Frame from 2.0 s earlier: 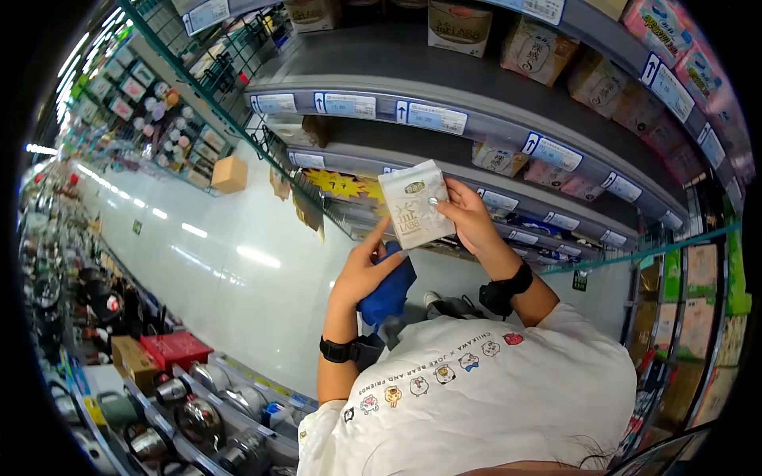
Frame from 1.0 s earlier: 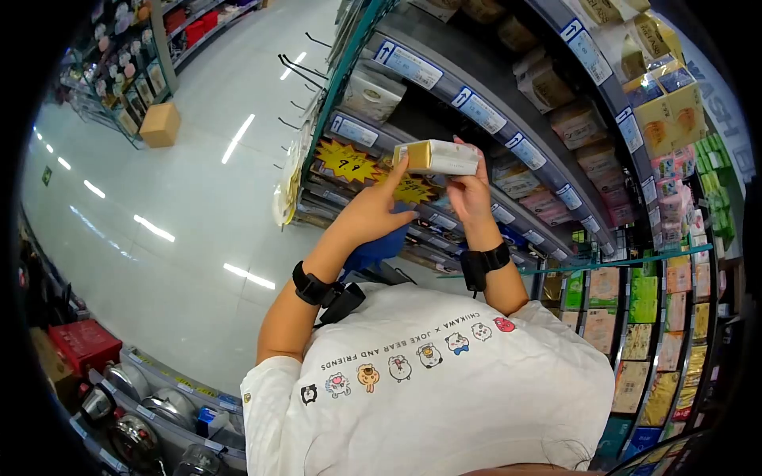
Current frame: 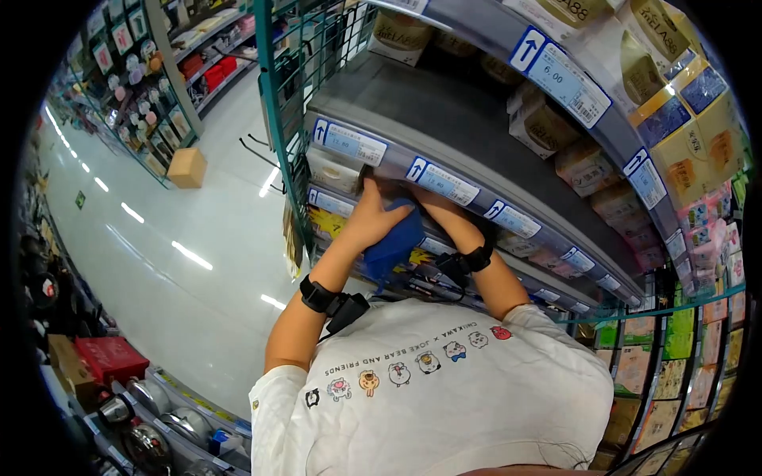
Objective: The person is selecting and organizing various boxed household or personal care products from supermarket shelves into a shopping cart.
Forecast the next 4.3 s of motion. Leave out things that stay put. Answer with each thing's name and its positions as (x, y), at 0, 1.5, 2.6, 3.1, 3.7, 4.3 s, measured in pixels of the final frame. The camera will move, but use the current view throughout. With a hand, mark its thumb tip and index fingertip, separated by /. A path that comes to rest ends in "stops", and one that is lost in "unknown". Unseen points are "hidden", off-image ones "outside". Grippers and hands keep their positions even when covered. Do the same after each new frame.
blue cleaning cloth: (394, 243) (400, 209) (428, 355) (482, 435) (516, 437) (550, 412)
left hand: (408, 209)/(383, 175) (427, 159)/(422, 150) (431, 336)/(440, 324) (491, 422)/(500, 416) (530, 426)/(535, 422) (563, 403)/(565, 401)

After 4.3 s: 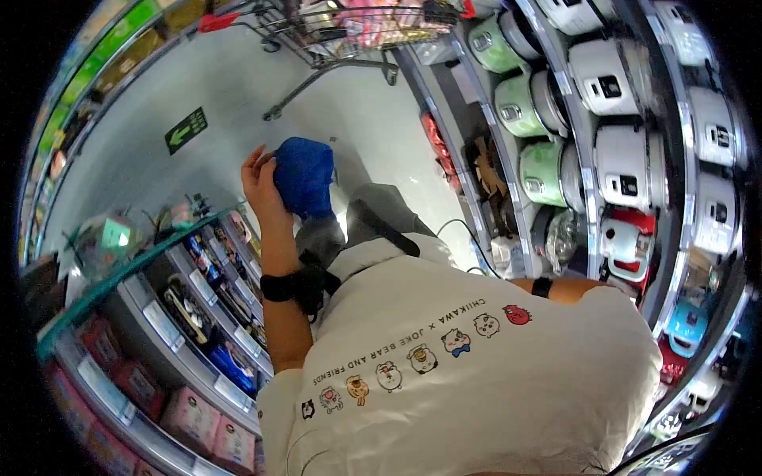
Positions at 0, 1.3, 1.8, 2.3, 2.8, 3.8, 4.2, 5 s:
blue cleaning cloth: (305, 176) (365, 121) (363, 126) (370, 110) (409, 74) outside (449, 9) (447, 16)
left hand: (271, 161)/(263, 147) (354, 89)/(353, 79) (352, 97)/(351, 85) (352, 84)/(352, 73) (391, 49)/(387, 41) outside outside (414, 4)/(420, 10)
right hand: (490, 305)/(479, 299) (529, 231)/(514, 226) (511, 240)/(502, 239) (466, 298)/(468, 302) (493, 230)/(488, 235) outside outside (435, 7)/(432, 5)

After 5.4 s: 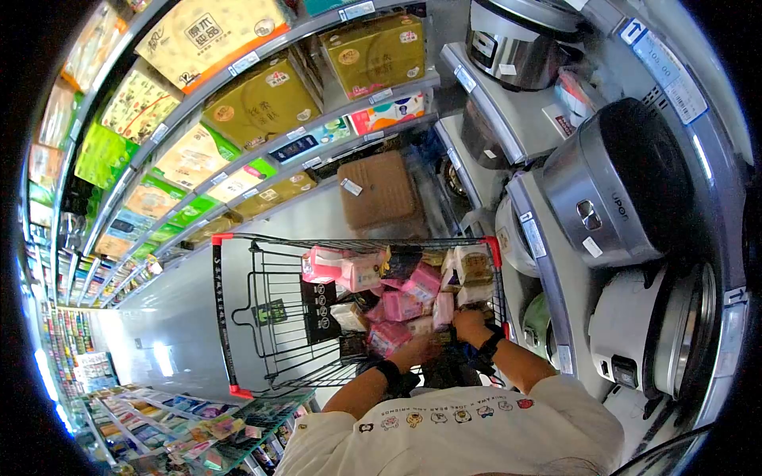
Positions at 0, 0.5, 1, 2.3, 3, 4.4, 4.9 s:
blue cleaning cloth: (448, 367) (402, 397) (344, 428) outside outside outside outside
black and gold sanitary pad pack: hidden hidden (326, 403) outside outside outside outside
left hand: (431, 331)/(439, 336) (416, 325)/(423, 329) (323, 409)/(318, 400) outside outside outside outside
right hand: (461, 331)/(461, 320) (443, 333)/(439, 321) (348, 427)/(328, 423) outside outside outside outside

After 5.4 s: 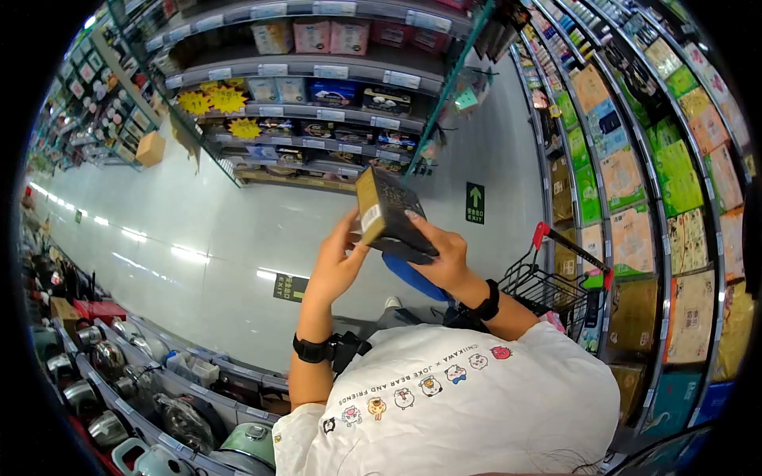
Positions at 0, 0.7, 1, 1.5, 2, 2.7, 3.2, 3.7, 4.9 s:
blue cleaning cloth: (413, 275) (252, 275) (271, 262) (317, 151) (290, 105) (231, 66) (228, 61) (221, 67) (415, 304)
black and gold sanitary pad pack: (392, 215) (209, 236) (216, 214) (286, 113) (265, 80) hidden hidden hidden hidden
left hand: (367, 237)/(361, 206) (200, 251)/(203, 234) (203, 227)/(206, 214) (273, 126)/(265, 113) (256, 88)/(244, 91) (224, 45)/(227, 41) (229, 45)/(237, 42) (218, 45)/(220, 43) (477, 273)/(493, 294)
right hand: (402, 250)/(410, 213) (240, 254)/(232, 199) (242, 242)/(238, 215) (298, 124)/(300, 119) (274, 87)/(279, 86) (236, 43)/(244, 38) (237, 34)/(246, 34) (230, 45)/(236, 43) (428, 310)/(434, 311)

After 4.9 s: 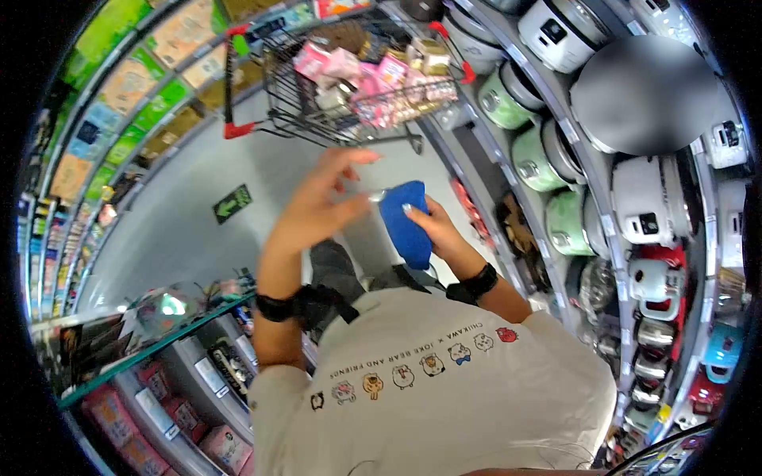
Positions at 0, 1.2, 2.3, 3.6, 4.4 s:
blue cleaning cloth: (407, 221) (410, 59) (419, 92) (310, 122) (284, 189)
pale pink sanitary pad pack: hidden hidden (398, 91) (288, 192) (302, 222)
left hand: (374, 203)/(376, 166) outside (382, 88)/(387, 92) (266, 210)/(273, 185) (288, 236)/(268, 244)
right hand: (407, 207)/(398, 198) (407, 43)/(405, 50) (409, 84)/(406, 84) (306, 126)/(273, 122) (269, 188)/(275, 212)

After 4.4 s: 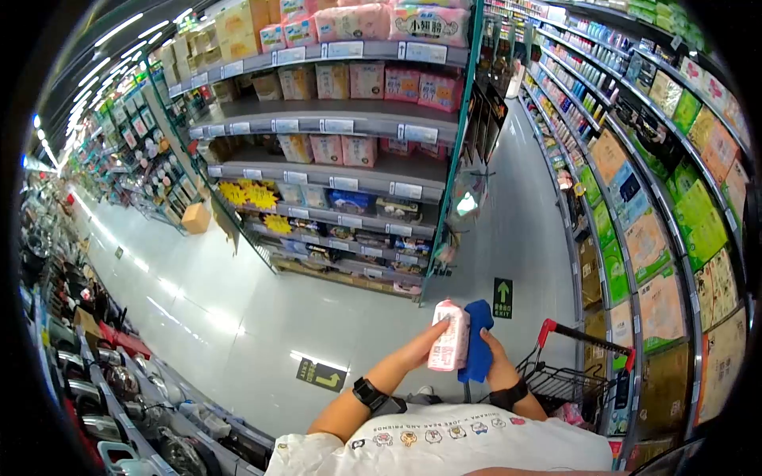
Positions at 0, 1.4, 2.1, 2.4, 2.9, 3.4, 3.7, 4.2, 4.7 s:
blue cleaning cloth: (477, 340) (441, 342) (446, 340) (449, 322) (446, 311) (445, 335) (459, 322) (470, 338) (454, 358)
pale pink sanitary pad pack: (449, 337) (415, 349) (415, 339) (409, 317) (412, 306) (423, 306) (431, 323) (437, 334) (424, 327)
left hand: (448, 322)/(453, 306) (127, 446)/(118, 449) (188, 330)/(150, 321) (367, 282)/(361, 228) (406, 339)/(422, 282) (422, 338)/(430, 281) (422, 345)/(443, 294) (419, 359)/(449, 313) (402, 330)/(433, 316)
right hand: (485, 330)/(468, 325) (437, 336)/(419, 333) (444, 330)/(427, 325) (439, 319)/(446, 282) (434, 320)/(451, 286) (437, 347)/(432, 329) (454, 333)/(453, 309) (483, 324)/(467, 302) (454, 333)/(454, 313)

